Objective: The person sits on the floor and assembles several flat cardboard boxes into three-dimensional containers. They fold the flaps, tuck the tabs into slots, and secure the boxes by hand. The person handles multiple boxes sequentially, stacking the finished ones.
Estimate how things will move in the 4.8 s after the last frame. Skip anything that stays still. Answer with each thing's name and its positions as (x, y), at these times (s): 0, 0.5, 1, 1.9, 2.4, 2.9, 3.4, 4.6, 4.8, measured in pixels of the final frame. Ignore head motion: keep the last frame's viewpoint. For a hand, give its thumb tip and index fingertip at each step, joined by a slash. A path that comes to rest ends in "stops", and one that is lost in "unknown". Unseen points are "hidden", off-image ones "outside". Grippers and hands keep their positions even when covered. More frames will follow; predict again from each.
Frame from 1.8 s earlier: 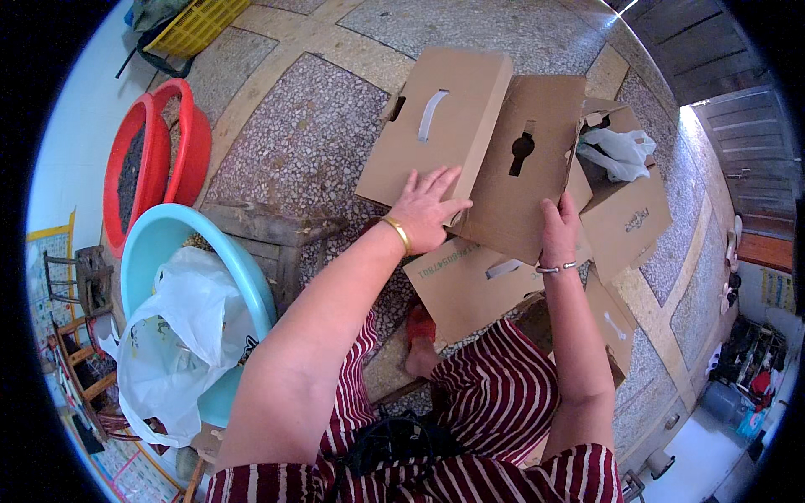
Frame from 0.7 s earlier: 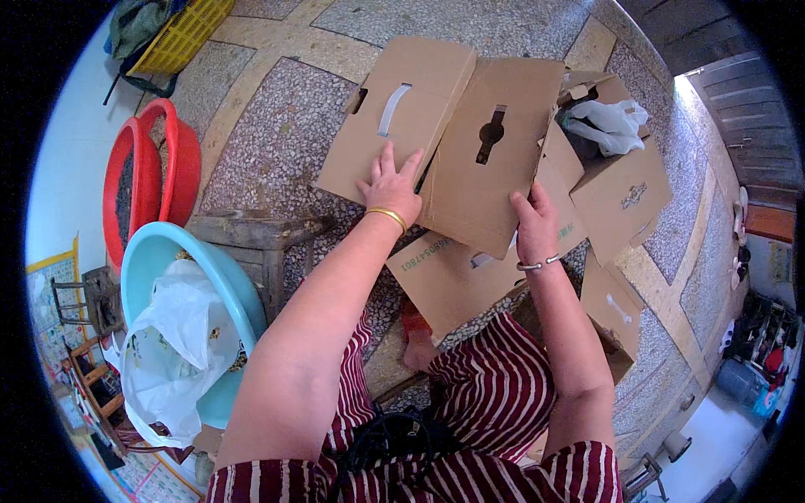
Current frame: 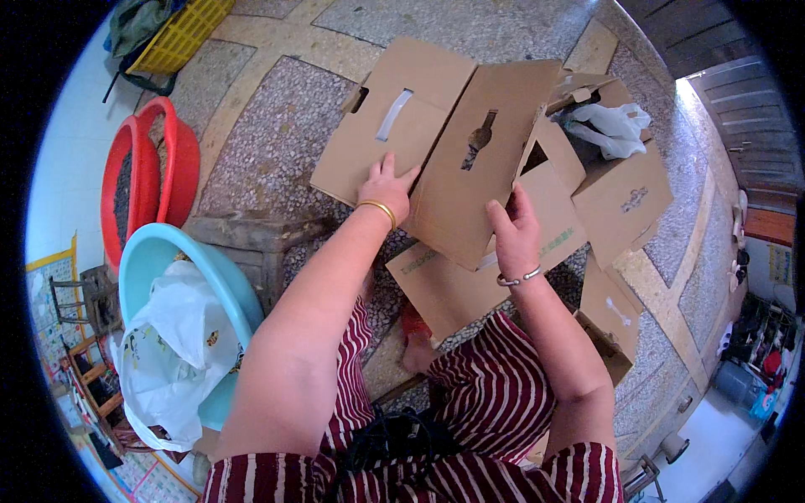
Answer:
brown cardboard box with white handle: (428, 145) (417, 120) (404, 119) stops
left hand: (400, 196)/(415, 167) (368, 174)/(338, 147) (419, 187)/(410, 198) (367, 148)/(370, 147) (372, 144)/(369, 142) (368, 140)/(349, 130) (362, 126)/(356, 129) (357, 131)/(356, 127) (356, 132)/(359, 128)
right hand: (493, 205)/(498, 184) (510, 145)/(511, 119) (429, 146)/(415, 127) (394, 160)/(395, 136) (391, 157)/(394, 135) (395, 157)/(394, 138) (391, 157)/(397, 139) (386, 153)/(386, 139) (383, 149)/(382, 140)

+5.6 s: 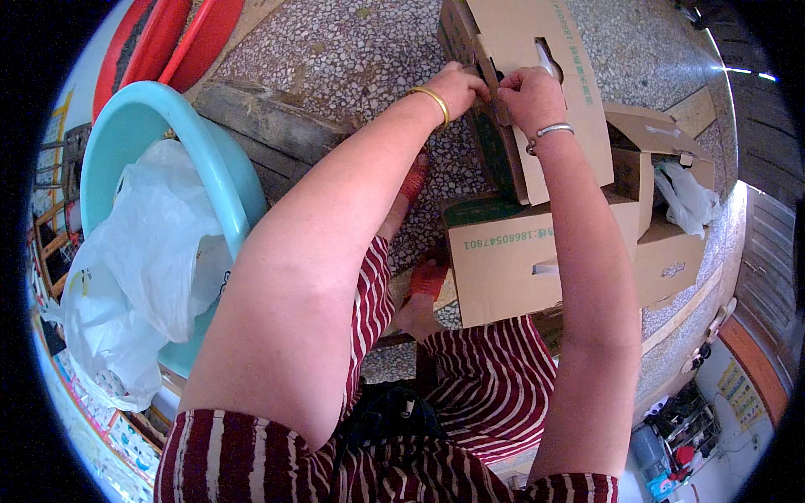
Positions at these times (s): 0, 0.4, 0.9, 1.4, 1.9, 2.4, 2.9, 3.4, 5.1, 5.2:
brown cardboard box with white handle: (528, 91) (525, 88) (524, 87) (526, 87) (527, 81) (523, 78) (537, 89) (543, 94) (509, 47) (509, 47)
brown cardboard box with white handle: (535, 258) (535, 258) (535, 258) (535, 258) (535, 258) (535, 258) (535, 258) (535, 258) (582, 247) (584, 247)
left hand: (469, 95)/(485, 94) (488, 105)/(484, 95) (489, 112)/(486, 99) (482, 93)/(477, 84) (511, 84)/(468, 61) (523, 108)/(474, 70) (525, 83)/(493, 41) (526, 61)/(503, 22) (645, 340)/(671, 302) (633, 357)/(662, 321)
right hand: (502, 86)/(504, 84) (501, 92)/(506, 89) (503, 89)/(507, 88) (507, 89)/(505, 88) (533, 93)/(536, 84) (534, 79)/(548, 76) (556, 70)/(548, 78) (575, 73)/(568, 76) (569, 252)/(569, 240) (570, 249)/(571, 236)

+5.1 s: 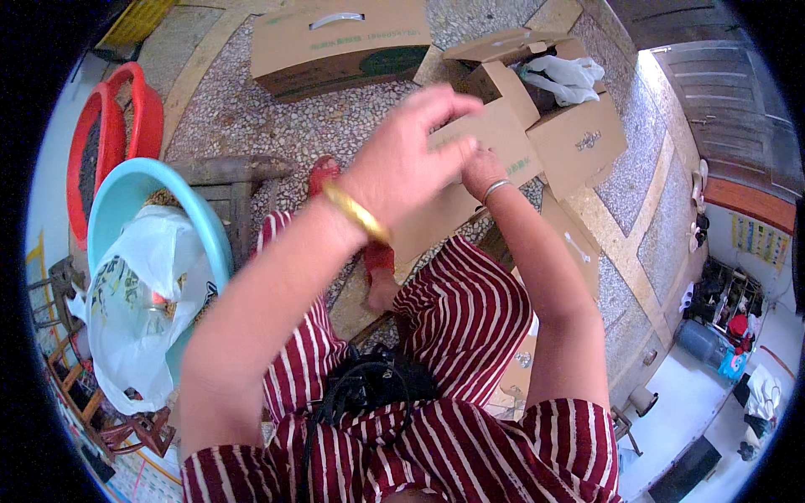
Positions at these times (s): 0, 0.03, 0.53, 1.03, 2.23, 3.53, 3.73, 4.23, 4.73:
brown cardboard box with white handle: (478, 161) (479, 159) (440, 178) (406, 125) outside (321, 4) stops
brown cardboard box with white handle: (543, 101) (543, 101) (543, 101) (543, 101) (543, 101) (543, 101) (535, 98) (536, 95) (520, 166)
left hand: (470, 145)/(479, 109) (469, 162)/(479, 126) (499, 227)/(500, 204) (515, 292)/(515, 285) (505, 243)/(515, 237) (516, 246)/(511, 241) (515, 239)/(509, 236) (507, 221)/(504, 216) (476, 190)/(475, 188)
right hand: (468, 170)/(464, 161) (466, 167)/(462, 156) (460, 160)/(465, 159) (463, 79)/(469, 69) outside (517, 165)/(543, 139) (543, 171)/(559, 152) (541, 155)/(548, 153) (503, 247)/(500, 241)

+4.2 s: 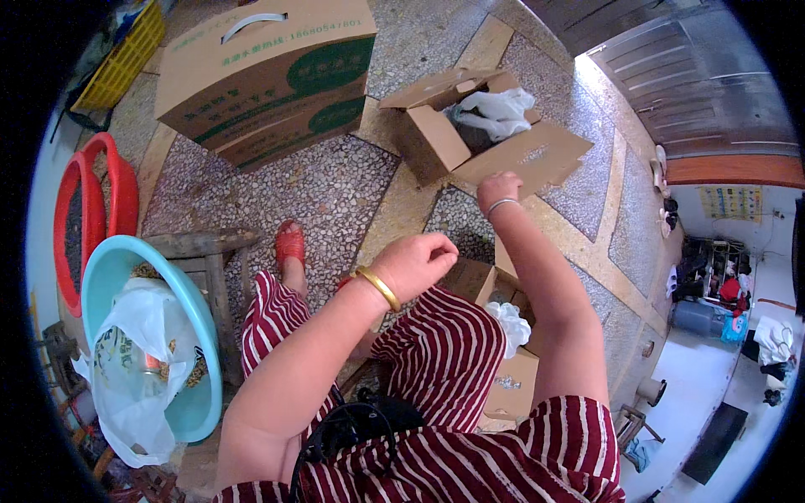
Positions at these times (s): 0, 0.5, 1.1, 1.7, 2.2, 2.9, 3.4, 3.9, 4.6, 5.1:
brown cardboard box with white handle: (478, 132) (488, 290) (533, 272) (520, 232) (507, 244) (486, 220) (504, 245) (549, 313) (520, 243) (448, 228)
left hand: (449, 259)/(449, 255) (417, 236)/(418, 234) (393, 221)/(392, 222) (373, 203)/(371, 202) (360, 218)/(352, 219) (361, 201)/(357, 207) (364, 231)/(356, 229) (401, 257)/(414, 224) (427, 291)/(441, 273) (434, 303)/(447, 282)
right hand: (488, 190)/(496, 186) (461, 283)/(458, 278) (506, 303)/(514, 301) (496, 291)/(491, 286) (505, 308)/(499, 307) (503, 315)/(499, 310) (508, 292)/(505, 287) (498, 268)/(496, 265) (518, 286)/(533, 274) (462, 220)/(474, 222)

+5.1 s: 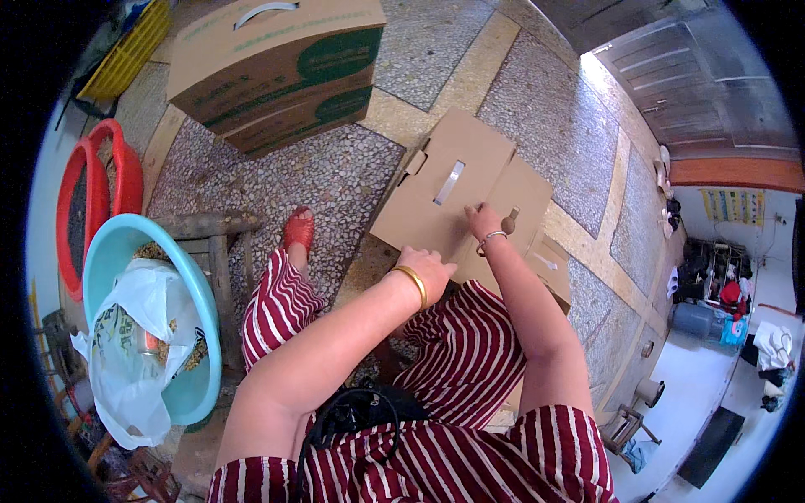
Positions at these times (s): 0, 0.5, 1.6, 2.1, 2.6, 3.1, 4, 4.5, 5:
brown cardboard box with white handle: (455, 199) (455, 198) (446, 190) (445, 193) (444, 194) (443, 194) (422, 178) (426, 181) (434, 187)
left hand: (437, 288)/(449, 268) (436, 286)/(448, 261) (444, 290)/(454, 265) (443, 291)/(454, 266) (445, 291)/(454, 267) (449, 282)/(456, 265) (414, 262)/(390, 261) (426, 267)/(407, 266) (428, 262)/(411, 259)
right hand: (465, 208)/(476, 210) (469, 207)/(482, 201) (456, 199)/(456, 198) (456, 199)/(460, 201) (476, 201)/(485, 202) (532, 224)/(531, 236) (423, 214)/(421, 183) (430, 172)/(441, 163) (444, 165)/(459, 159)

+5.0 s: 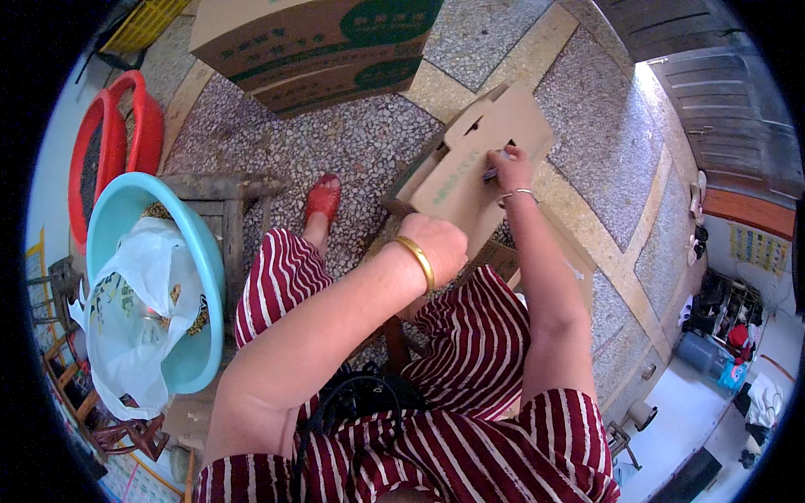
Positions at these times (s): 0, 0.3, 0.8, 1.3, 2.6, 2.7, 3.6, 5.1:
brown cardboard box with white handle: (472, 174) (476, 191) (478, 196) stops
left hand: (458, 258)/(440, 252) (444, 239)/(423, 234) (420, 210)/(418, 201) (450, 208)/(445, 173) (446, 191)/(441, 171) (448, 192)/(442, 171) (442, 202)/(434, 170) (448, 191)/(440, 182)
right hand: (486, 152)/(502, 148) (489, 172)/(501, 162) (488, 187)/(501, 168) (460, 187)/(483, 154) (458, 193)/(474, 162) (457, 193)/(472, 162) (449, 208)/(467, 164) (456, 215)/(464, 171)

